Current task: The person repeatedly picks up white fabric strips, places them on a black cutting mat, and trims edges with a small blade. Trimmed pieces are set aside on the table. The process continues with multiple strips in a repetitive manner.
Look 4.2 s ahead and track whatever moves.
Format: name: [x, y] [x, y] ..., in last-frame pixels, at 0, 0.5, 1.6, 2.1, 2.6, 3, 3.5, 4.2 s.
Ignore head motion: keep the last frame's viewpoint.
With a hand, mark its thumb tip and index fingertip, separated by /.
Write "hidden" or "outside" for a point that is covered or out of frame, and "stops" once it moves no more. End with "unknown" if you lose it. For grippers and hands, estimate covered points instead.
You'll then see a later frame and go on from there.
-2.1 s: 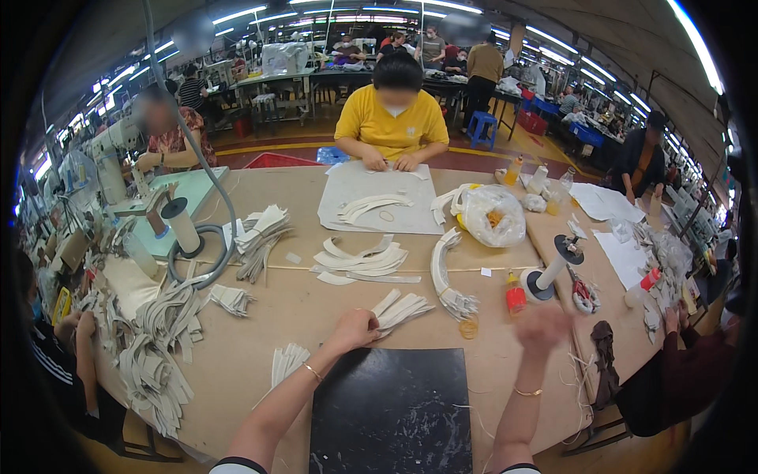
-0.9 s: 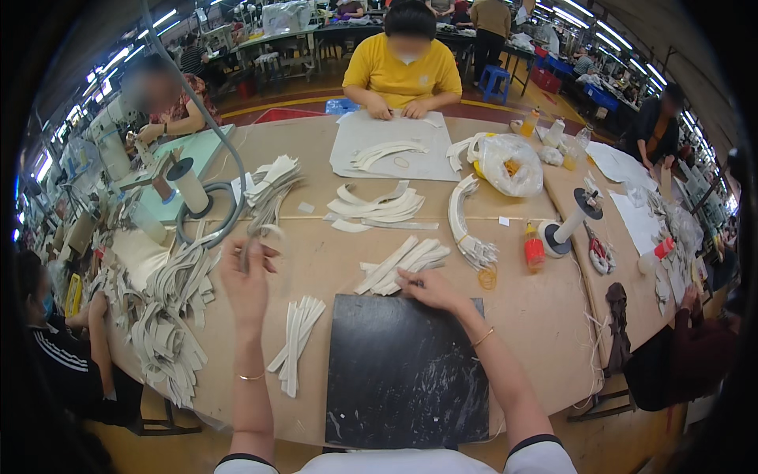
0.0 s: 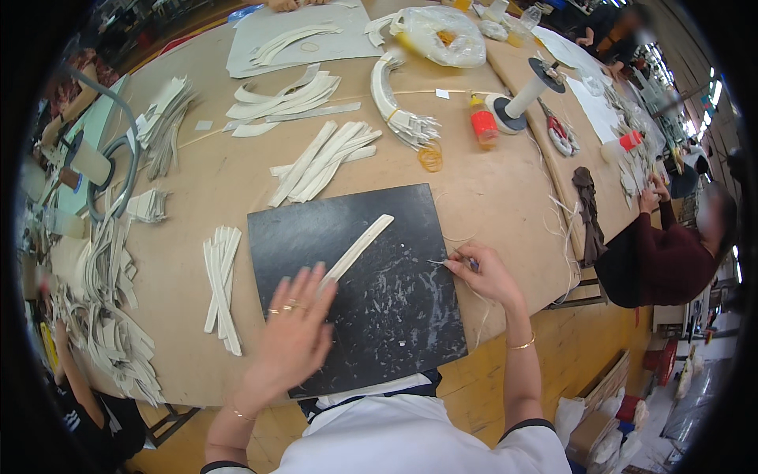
white fabric strip: [351, 255] [379, 302] stops
blue-handled thread snips: [470, 263] [451, 329] [422, 351] [472, 333] [495, 300] [439, 321] [427, 314] [374, 317]
long thin white tape: [464, 270] [396, 329] [365, 348] [422, 326] [436, 341] [395, 349] [351, 350] [319, 344]
left hand: [326, 332]/[328, 282] [387, 349]/[388, 313] [382, 355]/[387, 347] [423, 335]/[421, 331] [448, 326]/[447, 320] [400, 335]/[400, 326] [380, 356]/[372, 327] [340, 340]/[332, 330]
right hand: [450, 264]/[453, 261] [419, 341]/[415, 345] [394, 362]/[387, 359] [442, 331]/[431, 316] [471, 305]/[466, 291] [403, 335]/[398, 328] [395, 329]/[393, 327] [354, 325]/[360, 325]

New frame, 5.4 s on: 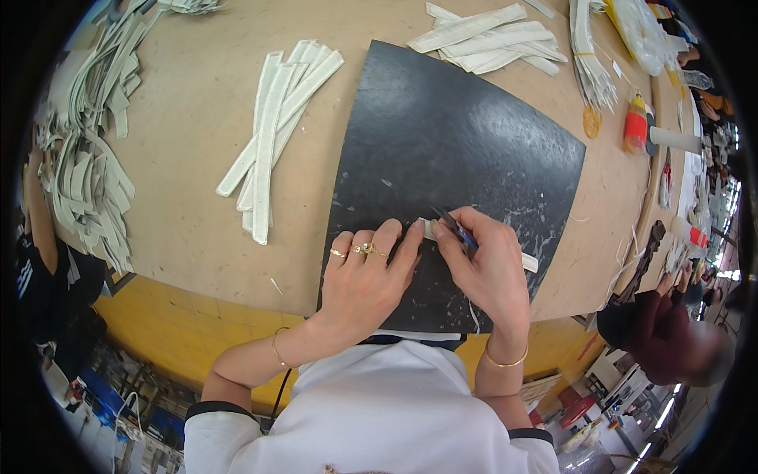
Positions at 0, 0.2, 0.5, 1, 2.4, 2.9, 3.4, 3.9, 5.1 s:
white fabric strip: [478, 244] [477, 243] [477, 246] [476, 246] [458, 241] [453, 239] [451, 237] [423, 223] [419, 225]
blue-handled thread snips: [458, 231] [476, 236] [477, 237] [472, 235] [517, 260] [523, 261] [518, 260] [483, 251] [499, 271]
long thin white tape: [470, 302] [478, 305] [482, 308] [485, 311] [510, 310] [516, 311] [512, 317] hidden hidden
left hand: [407, 256]/[415, 223] [402, 257]/[414, 223] [397, 253]/[412, 222] [395, 253]/[410, 221] [424, 279]/[433, 230] [417, 271]/[433, 226] [445, 284]/[456, 237] [424, 295]/[437, 238] [433, 285]/[433, 229]
right hand: [441, 227]/[448, 232] [452, 232]/[463, 245] [453, 236]/[467, 243] [452, 233]/[464, 245] [496, 256]/[504, 265] [502, 255]/[508, 265] [498, 252]/[505, 262] [464, 245]/[471, 252] [481, 262]/[486, 270]

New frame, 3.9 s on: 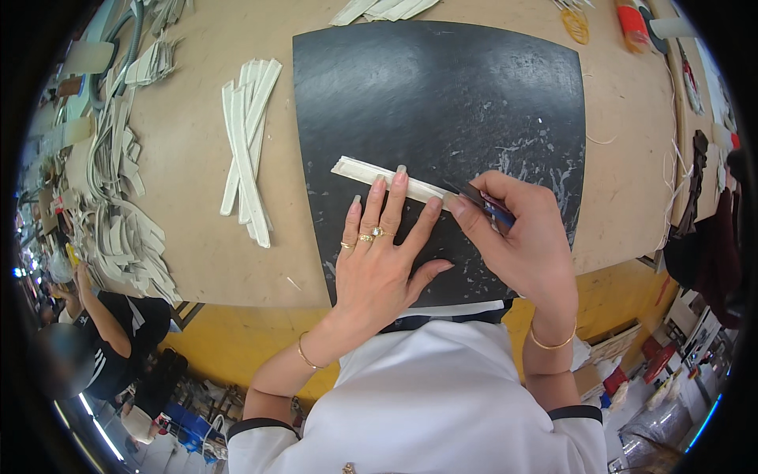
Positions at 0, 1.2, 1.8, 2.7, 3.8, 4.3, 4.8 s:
white fabric strip: [415, 190] [418, 193] [413, 201] [424, 202] [402, 185] [378, 181] [382, 182]
blue-handled thread snips: [483, 203] [521, 222] [509, 221] [536, 224] [502, 211] [483, 195] [515, 195]
long thin white tape: hidden hidden hidden [529, 296] hidden [515, 301] [528, 277]
left hand: [444, 265]/[438, 202] [452, 252]/[432, 192] [465, 276]/[463, 213] [469, 271]/[440, 197] [463, 261]/[442, 195] [457, 256]/[454, 200] [457, 257]/[453, 195]
right hand: [456, 201]/[472, 208] [497, 217]/[508, 225] [493, 214]/[506, 224] [514, 219]/[523, 229] [488, 208]/[502, 208] [466, 191]/[482, 191] [490, 190]/[508, 199]

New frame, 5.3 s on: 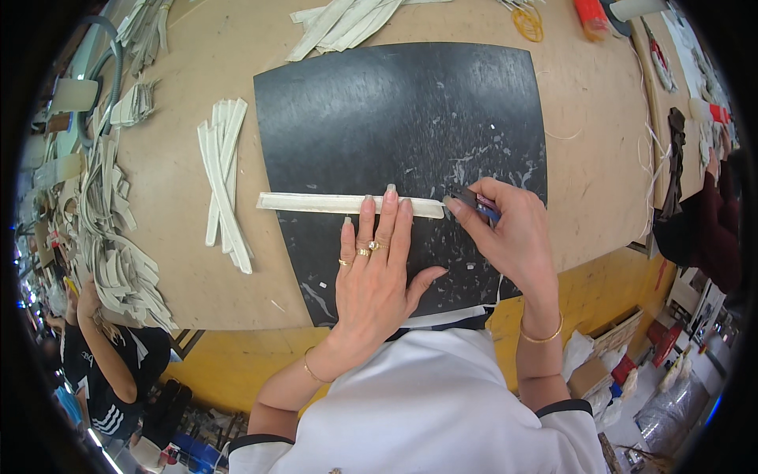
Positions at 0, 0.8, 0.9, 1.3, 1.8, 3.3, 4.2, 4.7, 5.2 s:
white fabric strip: [351, 205] [361, 234] [362, 233] [361, 230] [360, 227] [361, 227] [369, 203] [379, 200] [410, 208]
blue-handled thread snips: [478, 205] [472, 209] [473, 211] [465, 237] [472, 225] hidden [644, 194] [663, 281] [504, 153]
long thin white tape: [500, 282] [497, 286] [497, 286] [498, 294] hidden hidden [564, 161] [569, 173] [448, 136]
left hand: [436, 270]/[402, 203] [429, 254]/[430, 209] [424, 253]/[430, 208] [391, 238]/[431, 195] [391, 239]/[428, 199] [399, 233]/[432, 198] [385, 148]/[396, 116] [396, 150]/[391, 114] [394, 195]/[380, 154]
right hand: [453, 202]/[472, 207] [459, 209]/[466, 200] [461, 214]/[467, 203] [468, 231]/[454, 207] [463, 220]/[458, 197] [475, 241]/[450, 209] [650, 193]/[620, 144] [682, 254]/[675, 232] [475, 142]/[482, 117]

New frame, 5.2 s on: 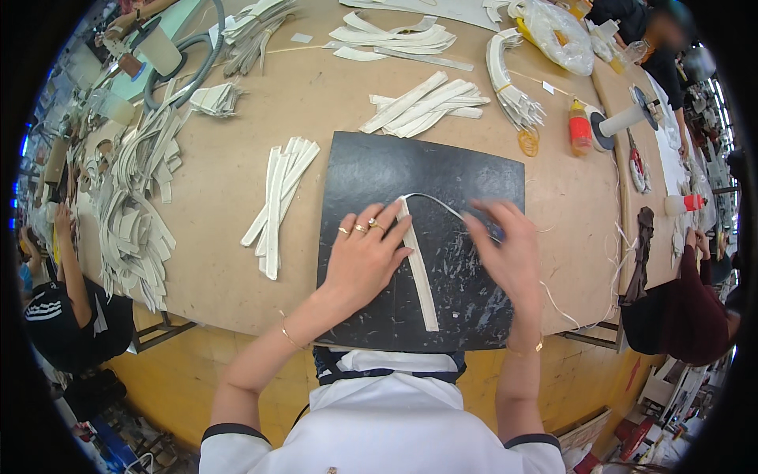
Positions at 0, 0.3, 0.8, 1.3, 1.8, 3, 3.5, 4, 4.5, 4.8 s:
white fabric strip: [417, 263] [421, 279] [418, 279] [421, 278] [421, 279] [412, 258] stops
blue-handled thread snips: [493, 232] [431, 213] [427, 214] [437, 226] [411, 267] [458, 297] [588, 273] [410, 256] [405, 249] [386, 244]
long thin white tape: [456, 214] [523, 265] [522, 263] [516, 263] [502, 265] hidden [531, 265] [509, 256] [497, 256] [495, 257]
left hand: [407, 252]/[406, 217] [407, 272]/[403, 237] [393, 257]/[393, 228] [392, 253]/[400, 225] [373, 253]/[398, 225] [347, 268]/[366, 231] [354, 282]/[361, 242] [379, 302]/[380, 261] stops
right hand: [474, 221]/[482, 206] [420, 223]/[431, 211] [409, 217]/[427, 223] [422, 229]/[427, 219] [420, 267]/[411, 237] [461, 295]/[450, 262] [554, 268]/[567, 256] [399, 259]/[409, 246] [378, 250]/[401, 256] [366, 247]/[401, 266]

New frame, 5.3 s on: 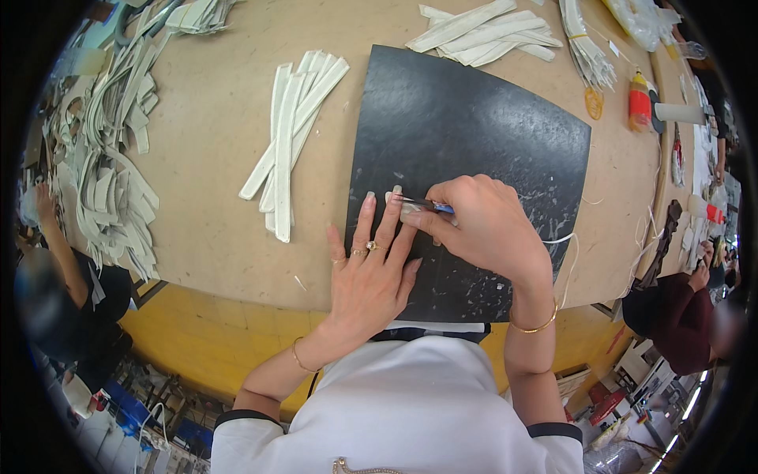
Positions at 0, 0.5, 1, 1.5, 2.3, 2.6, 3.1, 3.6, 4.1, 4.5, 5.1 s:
white fabric strip: [462, 219] [465, 223] [457, 224] [455, 213] [449, 213] stops
blue-handled thread snips: [428, 205] [560, 250] [571, 257] [566, 273] [562, 271] [560, 277] [598, 271] [574, 269] [568, 272] [569, 277] [564, 267]
long thin white tape: [561, 239] [532, 242] [538, 247] [531, 258] [531, 255] [533, 252] [546, 244] [538, 250] [533, 251] [534, 254] [534, 246]
left hand: [411, 259]/[410, 213] [413, 252]/[399, 201] [417, 254]/[417, 210] [437, 262]/[430, 198] [459, 288]/[459, 217] [455, 286]/[447, 210] [451, 274]/[434, 197] [453, 280]/[439, 199] [458, 285]/[465, 214] [469, 291]/[467, 211] [482, 297]/[479, 225]
right hand: [413, 211]/[440, 218] [533, 247]/[535, 256] [549, 251]/[547, 261] [546, 268]/[547, 276] [543, 262]/[547, 272] [538, 268]/[543, 274] [553, 253]/[560, 251] [555, 255]/[560, 271] [549, 257]/[553, 272] [552, 263]/[557, 275] [557, 261]/[561, 260]

